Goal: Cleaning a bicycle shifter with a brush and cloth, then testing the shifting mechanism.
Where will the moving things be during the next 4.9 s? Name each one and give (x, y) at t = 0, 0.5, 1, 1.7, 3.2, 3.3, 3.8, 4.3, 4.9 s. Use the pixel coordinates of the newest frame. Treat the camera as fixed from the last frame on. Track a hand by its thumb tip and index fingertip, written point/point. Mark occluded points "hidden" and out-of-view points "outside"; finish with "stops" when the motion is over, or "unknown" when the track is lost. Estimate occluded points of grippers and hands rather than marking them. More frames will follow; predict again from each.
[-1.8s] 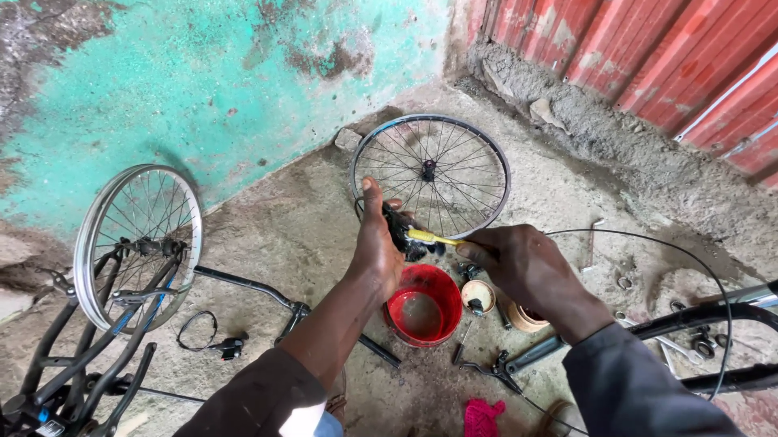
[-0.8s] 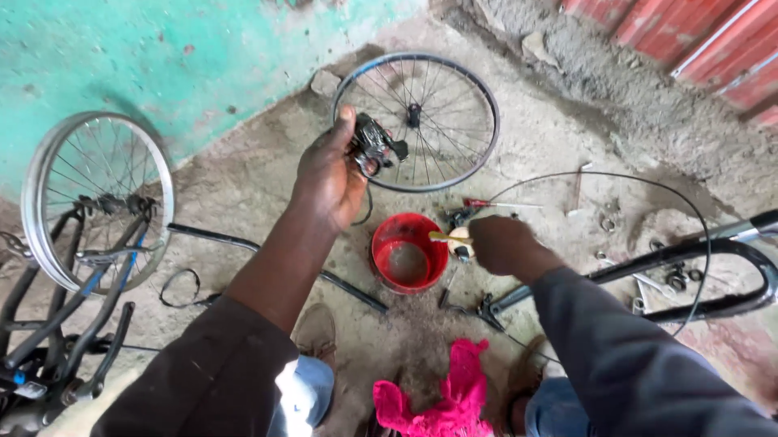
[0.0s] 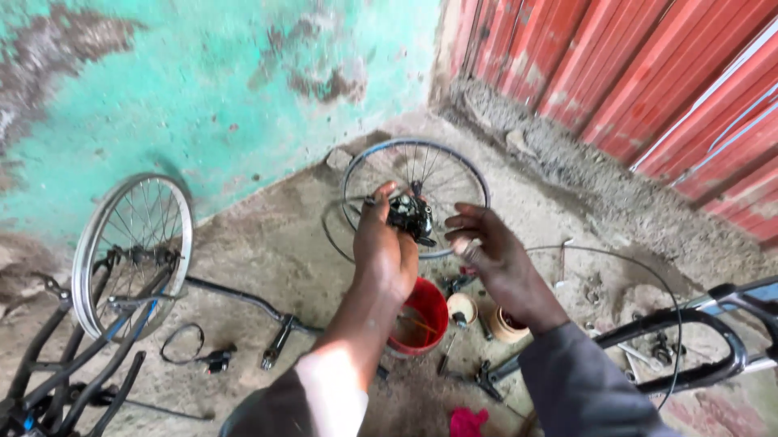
black bicycle shifter with cable: (410, 216) (439, 209) (429, 215) (412, 224) (430, 292) (430, 291) (414, 310) (421, 276) (437, 291)
pink knitted cloth: (467, 424) (467, 424) (467, 424) (452, 404) (537, 340) (532, 341) (507, 356) (516, 339) (500, 331)
left hand: (381, 192)/(389, 185) (403, 182)/(418, 177) unknown
right hand: (454, 243)/(460, 208) (431, 251)/(443, 191) (448, 418)/(447, 414) (527, 369)/(501, 351) (481, 294)/(470, 298) (479, 297)/(470, 303) (483, 293)/(469, 288) (493, 329)/(481, 299) (421, 360)/(439, 289)

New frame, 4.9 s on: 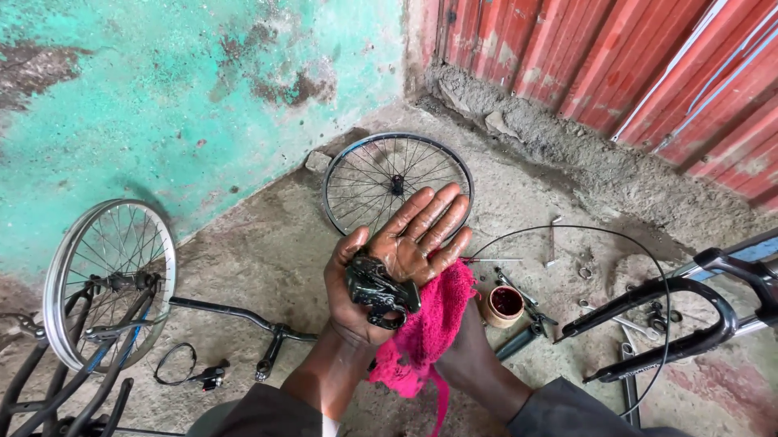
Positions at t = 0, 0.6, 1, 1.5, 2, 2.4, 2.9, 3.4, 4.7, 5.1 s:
black bicycle shifter with cable: (381, 289) (408, 316) (441, 336) (444, 335) (438, 324) (399, 256) hidden hidden (415, 249) (411, 248)
pink knitted cloth: (429, 328) (447, 268) (452, 292) (465, 278) (510, 272) (425, 315) (407, 290) (424, 290) (431, 286) (416, 293)
left hand: (359, 232)/(430, 188) (402, 246)/(428, 247) (432, 271)/(448, 279) (435, 266)/(453, 269) (416, 259)/(475, 236) (397, 232)/(440, 213) (404, 206)/(447, 227) (405, 213)/(423, 233) (403, 236)/(414, 239) (392, 218)/(418, 217)
right hand: (386, 354)/(400, 282) (390, 310)/(404, 250) (414, 268)/(438, 278) (422, 276)/(438, 275) (469, 230)/(479, 219) (436, 301)/(442, 279) (420, 263)/(424, 231) (425, 266)/(427, 223) (439, 230)/(437, 244) (428, 273)/(412, 246)

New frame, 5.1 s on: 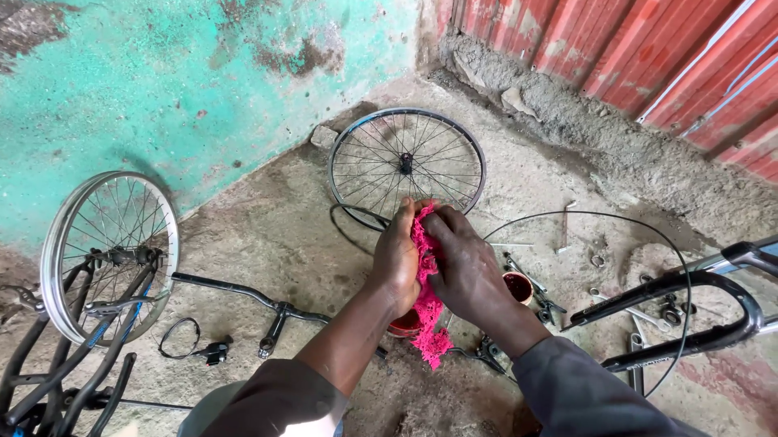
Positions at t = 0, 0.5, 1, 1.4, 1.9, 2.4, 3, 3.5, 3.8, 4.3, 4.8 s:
black bicycle shifter with cable: (423, 234) (418, 233) (415, 220) (426, 223) (423, 214) (423, 208) (419, 207) (400, 213) (420, 239) (421, 251) (414, 243)
pink knitted cloth: (427, 282) (445, 258) (435, 276) (441, 280) (450, 264) (430, 302) (440, 282) (425, 370) (425, 379) stops
left hand: (403, 202)/(431, 201) (392, 199)/(421, 193) (371, 195)/(408, 189) (442, 214)/(442, 209) (428, 203)/(422, 193) (414, 193)/(411, 180) (413, 204)/(412, 198) (369, 180)/(400, 186) (394, 203)/(411, 205) (398, 209)/(418, 225) (376, 195)/(410, 218)
right hand: (439, 261)/(424, 232) (445, 244)/(427, 227) (433, 249)/(447, 227) (460, 229)/(451, 227) (498, 203)/(476, 220) (429, 238)/(438, 242) (442, 235)/(441, 227) (436, 429)/(429, 426) (426, 298)/(451, 213) (433, 286)/(430, 234) (419, 321)/(426, 223)

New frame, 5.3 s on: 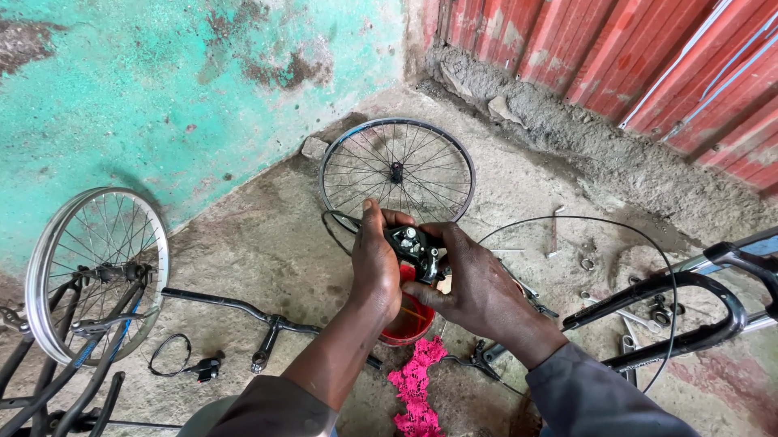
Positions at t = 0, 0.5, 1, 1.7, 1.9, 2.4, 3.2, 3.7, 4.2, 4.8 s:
black bicycle shifter with cable: (415, 249) (414, 249) (435, 256) (430, 249) (437, 243) (444, 234) (446, 231) stops
left hand: (360, 202)/(407, 225) (358, 201)/(406, 225) (412, 204)/(421, 233) (410, 226)/(436, 212) (421, 220)/(419, 213) (432, 240)/(440, 264) (451, 245)/(433, 250) (442, 236)/(431, 240) (445, 238)/(438, 238) (446, 238)/(442, 236)
right hand: (406, 289)/(425, 229) (413, 281)/(416, 229) (422, 267)/(423, 235) (434, 227)/(422, 237) (441, 221)/(433, 222) (448, 214)/(441, 200) (465, 212)/(454, 200) (474, 208)/(463, 197) stops

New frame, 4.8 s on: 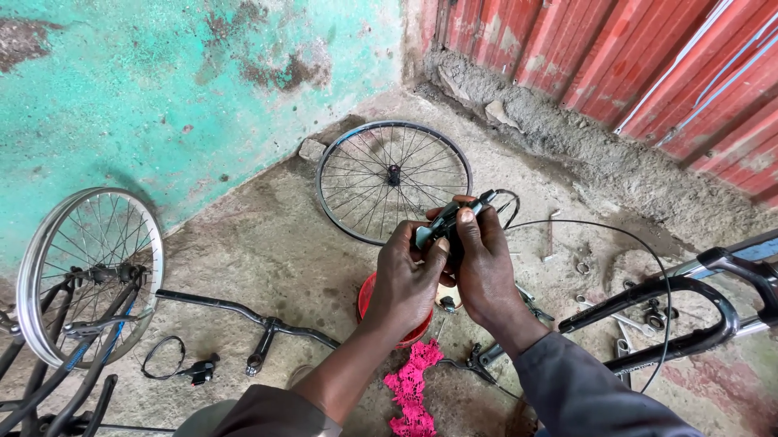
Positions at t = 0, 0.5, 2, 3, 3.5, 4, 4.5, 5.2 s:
black bicycle shifter with cable: (446, 227) (443, 227) (378, 222) (370, 219) (378, 220) (365, 223) (373, 228) (386, 229)
left hand: (444, 238)/(439, 237) (425, 231)/(433, 256) (389, 201)/(390, 212) (368, 195)/(375, 205) (378, 195)/(375, 196) (362, 191)/(371, 204) (347, 180)/(368, 193) (386, 195)/(397, 201)
right hand: (470, 210)/(458, 202) (452, 213)/(440, 205) (398, 273)/(401, 262) (392, 287)/(396, 296) (391, 287)/(390, 299) (389, 293)/(387, 281) (389, 284)/(387, 304) (398, 278)/(385, 280)

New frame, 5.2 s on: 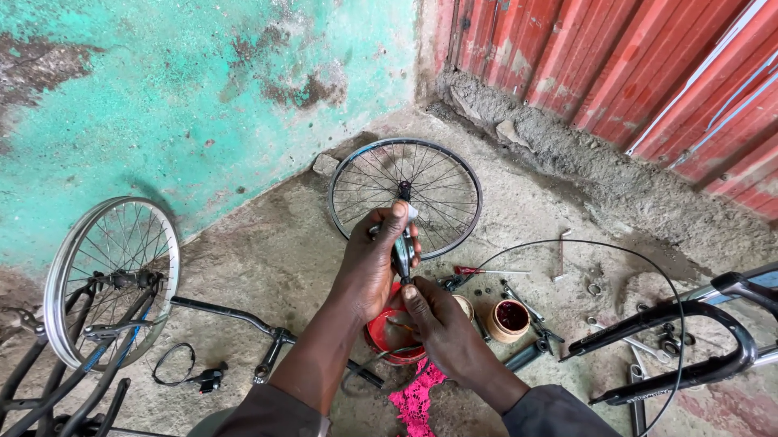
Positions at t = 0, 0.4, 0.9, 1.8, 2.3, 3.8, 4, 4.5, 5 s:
black bicycle shifter with cable: (399, 243) (407, 245) (430, 268) (431, 268) (441, 275) (427, 270) stops
left hand: (399, 210)/(410, 216) (412, 215)/(411, 234) (421, 234)/(424, 248) (419, 238)/(431, 243) (436, 251)/(444, 251) (419, 233)/(431, 239) (420, 238)/(432, 242) (419, 237)/(429, 238) (416, 233)/(426, 238)
right hand: (409, 291)/(397, 293) (438, 271)/(424, 277) (456, 251)/(433, 257) (463, 240)/(428, 244) (467, 232)/(429, 242) (470, 236)/(428, 236) (457, 237)/(423, 240) (473, 235)/(425, 249) (469, 235)/(419, 244)

